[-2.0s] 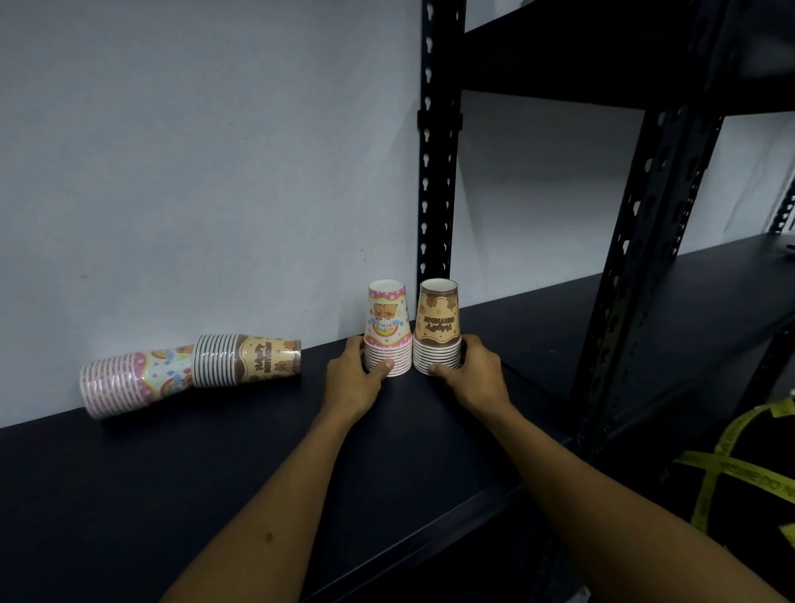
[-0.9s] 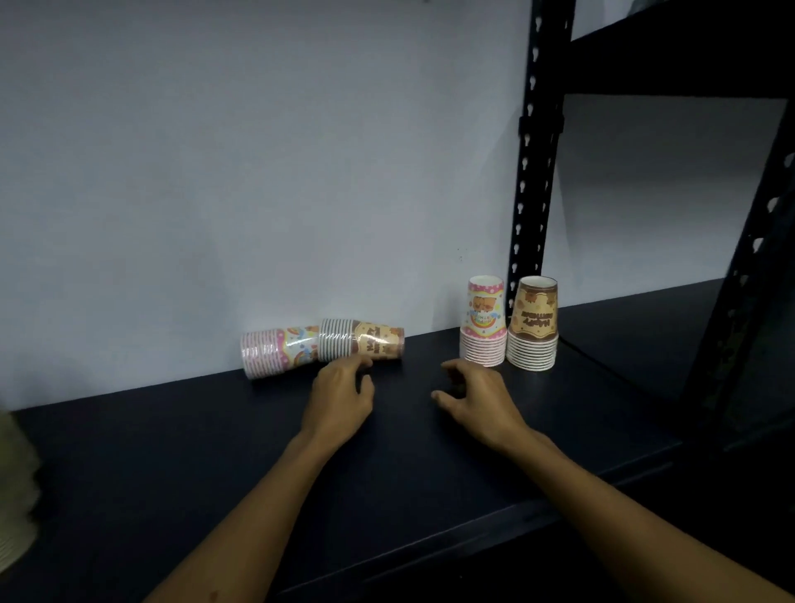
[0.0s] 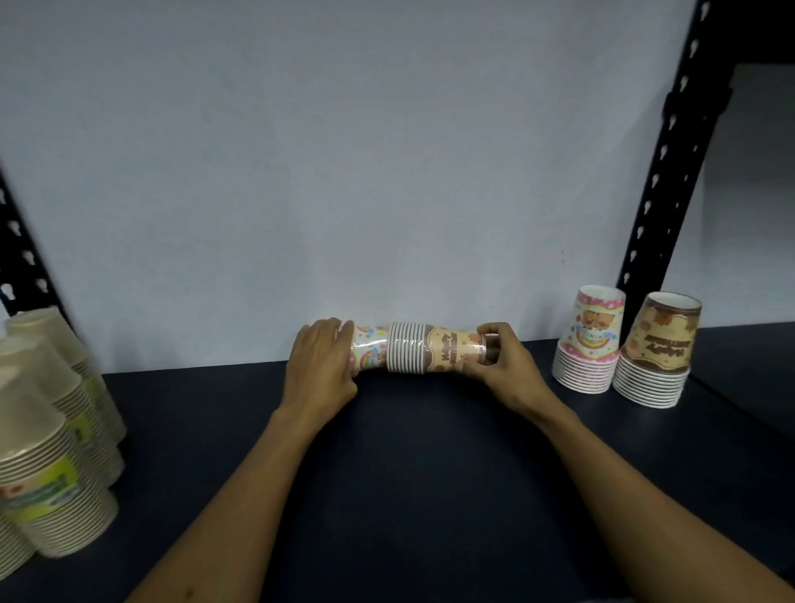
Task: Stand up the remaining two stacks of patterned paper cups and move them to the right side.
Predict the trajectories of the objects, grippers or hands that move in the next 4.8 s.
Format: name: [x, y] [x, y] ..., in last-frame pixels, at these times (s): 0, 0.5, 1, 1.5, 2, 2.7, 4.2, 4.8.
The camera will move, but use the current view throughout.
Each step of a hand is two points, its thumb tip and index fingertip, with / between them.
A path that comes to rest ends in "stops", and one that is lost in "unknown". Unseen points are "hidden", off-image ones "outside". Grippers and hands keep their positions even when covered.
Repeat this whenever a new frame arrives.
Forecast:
pink teddy bear cup stack: [354, 348] [359, 336] [373, 337] [383, 339] [382, 338] [385, 340] [619, 378] [612, 375]
brown birthday cup stack: [441, 348] [447, 342] [444, 340] [437, 346] [436, 342] [440, 340] [697, 393] [695, 393]
left hand: [341, 367]/[344, 332] [379, 357]/[344, 332] [382, 380]/[364, 326] [392, 371]/[361, 336] [388, 370]/[368, 333] [389, 374]/[368, 339] [613, 423]/[575, 370] [599, 427]/[570, 417]
right hand: [458, 365]/[476, 330] [471, 337]/[479, 306] [470, 335]/[486, 292] [423, 359]/[447, 315] [427, 375]/[449, 323] [433, 374]/[447, 333] [681, 440]/[710, 396] [686, 447]/[711, 404]

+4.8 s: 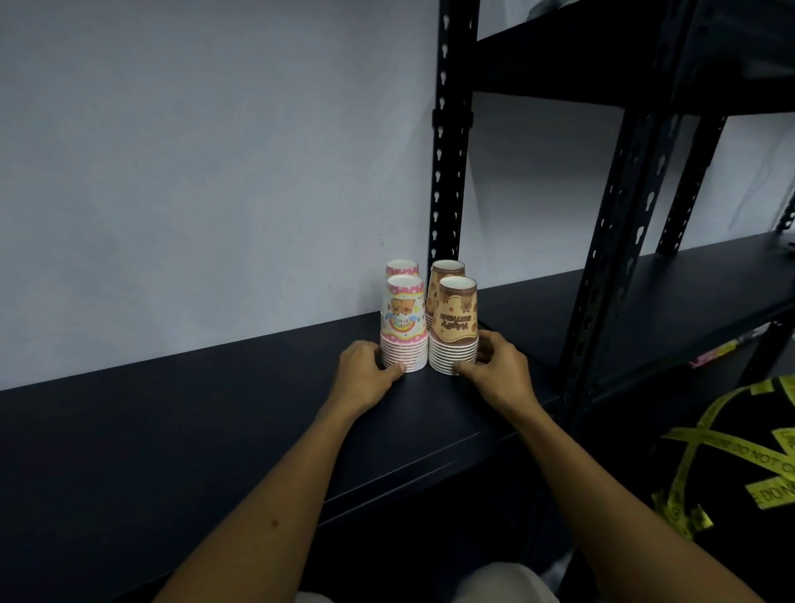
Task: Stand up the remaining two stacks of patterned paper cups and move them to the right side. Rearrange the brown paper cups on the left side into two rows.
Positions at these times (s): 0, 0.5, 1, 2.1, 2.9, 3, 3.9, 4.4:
tan cup stack with green label: outside outside outside outside outside outside [72, 395] [146, 352]
tan cup stack with green label: outside outside outside outside outside outside [130, 382] [194, 343]
left hand: [403, 365]/[386, 363] [401, 365]/[387, 358] [399, 365]/[386, 359] [221, 449]/[209, 433] outside outside [88, 446]/[56, 411] [163, 395]/[141, 377]
right hand: [454, 365]/[471, 333] [455, 367]/[472, 334] [455, 366]/[471, 334] [282, 443]/[296, 409] outside outside [135, 434]/[151, 394] [200, 384]/[211, 350]

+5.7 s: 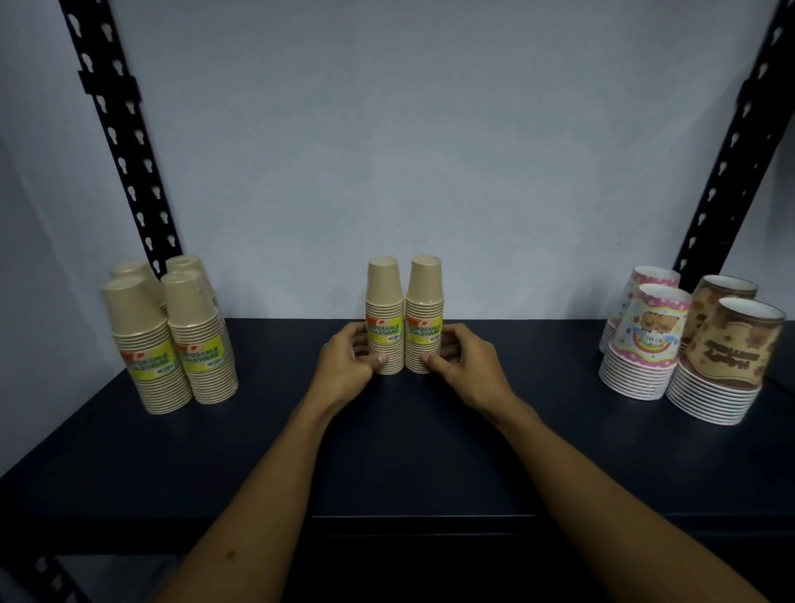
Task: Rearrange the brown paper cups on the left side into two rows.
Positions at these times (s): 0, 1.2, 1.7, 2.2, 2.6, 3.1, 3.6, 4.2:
tan cup stack with green label: [385, 316] [380, 275] stops
tan cup stack with green label: [424, 316] [426, 266] stops
tan cup stack with green label: [147, 346] [147, 346] [147, 346] [144, 346] [193, 355] [362, 350] [384, 342] [382, 339]
tan cup stack with green label: [200, 337] [200, 337] [200, 337] [195, 337] [247, 347] [409, 351] [428, 343] [426, 339]
left hand: [388, 357]/[375, 325] [372, 370]/[352, 336] [199, 402]/[198, 395] [173, 388]/[135, 359] [217, 401]/[188, 372] [376, 401]/[351, 365] [395, 390]/[370, 358] [391, 392]/[368, 361]
right hand: [422, 354]/[432, 330] [430, 364]/[455, 336] [290, 408]/[304, 382] [199, 388]/[217, 346] [249, 397]/[261, 354] [405, 404]/[413, 363] [422, 393]/[436, 358] [417, 385]/[437, 361]

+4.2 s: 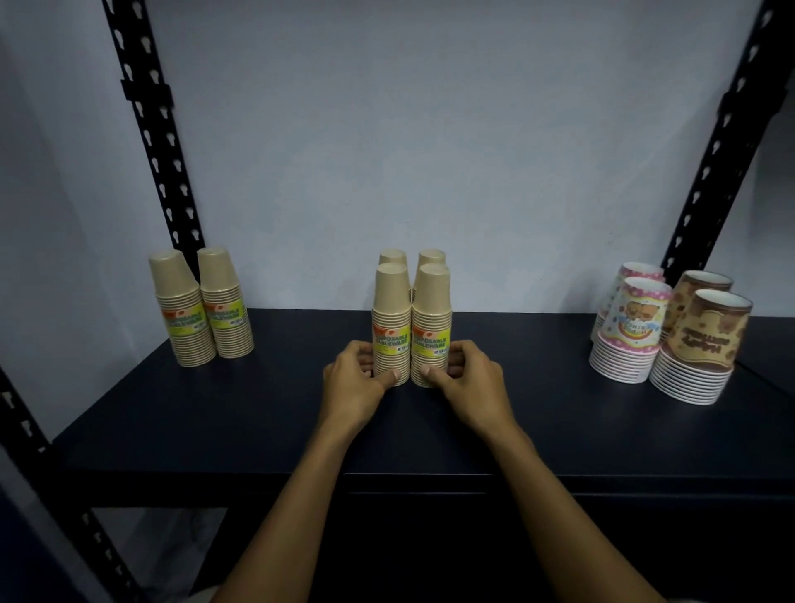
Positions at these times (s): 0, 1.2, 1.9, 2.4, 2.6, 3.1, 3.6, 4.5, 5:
tan cup stack with green label: [391, 324] [395, 323] [393, 271] stops
tan cup stack with green label: [431, 324] [434, 325] [435, 272] stops
tan cup stack with green label: [183, 308] [183, 308] [183, 308] [183, 308] [181, 307] [183, 311] [231, 349] [397, 348] [395, 344]
tan cup stack with green label: [225, 303] [225, 303] [225, 303] [225, 303] [221, 302] [226, 307] [280, 345] [444, 352] [441, 347]
left hand: [399, 372]/[377, 345] [398, 373]/[381, 351] [313, 378]/[303, 362] [189, 353]/[153, 337] [197, 348]/[151, 318] [202, 347]/[176, 323] [247, 395]/[228, 357] [405, 395]/[387, 362] [392, 399]/[377, 366]
right hand: [422, 366]/[440, 345] [434, 365]/[445, 347] [403, 397]/[411, 372] [245, 362]/[262, 344] [233, 345]/[261, 317] [225, 349]/[237, 317] [278, 399]/[290, 357] [436, 407]/[451, 368] [445, 395]/[461, 358]

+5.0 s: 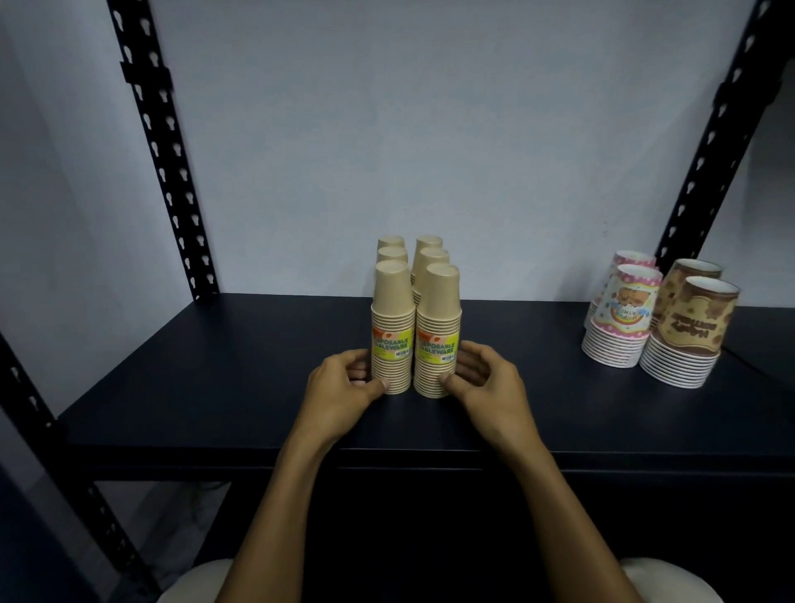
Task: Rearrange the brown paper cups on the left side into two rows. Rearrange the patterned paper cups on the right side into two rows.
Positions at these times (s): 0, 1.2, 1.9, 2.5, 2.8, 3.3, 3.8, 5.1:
pink teddy bear cup stack: [624, 315] [624, 315] [624, 315] [624, 315] [624, 315] [625, 314] [524, 304] [481, 298]
brown birthday cup stack: [692, 332] [692, 332] [692, 332] [692, 332] [692, 332] [692, 327] [584, 309] [539, 301]
left hand: [389, 380]/[376, 348] [393, 376]/[374, 353] [384, 394]/[384, 378] [576, 389]/[566, 373] [619, 357]/[572, 317] [629, 350]/[601, 311] [537, 337]/[504, 316] [493, 334]/[454, 310]
right hand: [441, 376]/[457, 341] [443, 371]/[448, 343] [487, 374]/[491, 359] [675, 403]/[689, 383] [679, 362]/[742, 339] [674, 351]/[703, 331] [573, 335]/[586, 310] [528, 337]/[544, 305]

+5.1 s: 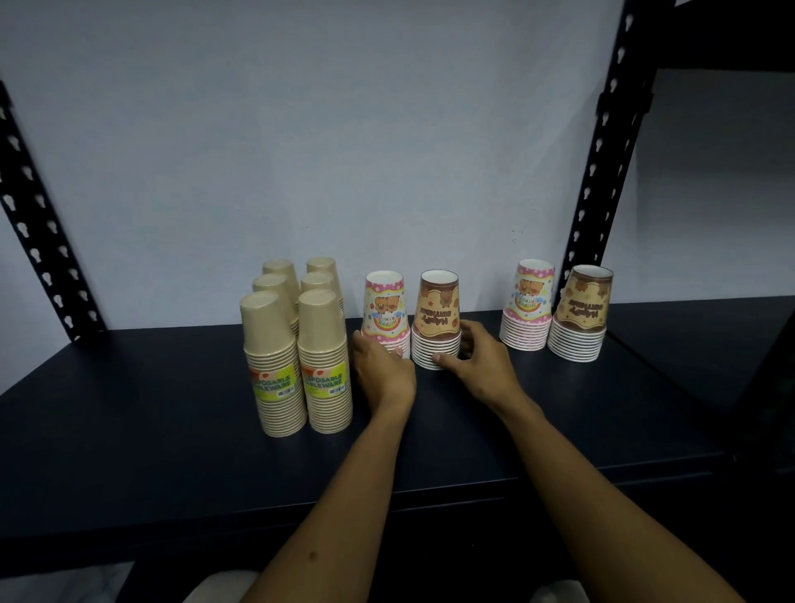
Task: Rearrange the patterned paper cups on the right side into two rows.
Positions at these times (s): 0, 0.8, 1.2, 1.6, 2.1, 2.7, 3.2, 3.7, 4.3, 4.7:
pink teddy bear cup stack: [529, 305] [529, 305] [529, 305] [529, 305] [535, 302] [532, 304] [511, 338] [417, 356] [401, 354] [398, 352]
brown birthday cup stack: [581, 313] [581, 313] [581, 313] [581, 313] [594, 304] [590, 307] [574, 342] [480, 363] [460, 359] [458, 358]
left hand: [400, 356]/[359, 333] [397, 354]/[356, 331] [397, 372]/[358, 339] [476, 371]/[475, 358] [532, 337]/[487, 308] [537, 338]/[511, 315] [522, 376]/[486, 350] [436, 392]/[390, 366] [420, 389]/[375, 364] [418, 392]/[374, 368]
right hand: [434, 357]/[452, 321] [435, 357]/[453, 322] [440, 356]/[466, 322] [529, 358]/[537, 346] [565, 341]/[591, 318] [563, 341]/[588, 309] [549, 386]/[577, 336] [463, 403]/[489, 345] [458, 398]/[479, 348] [457, 400]/[476, 350]

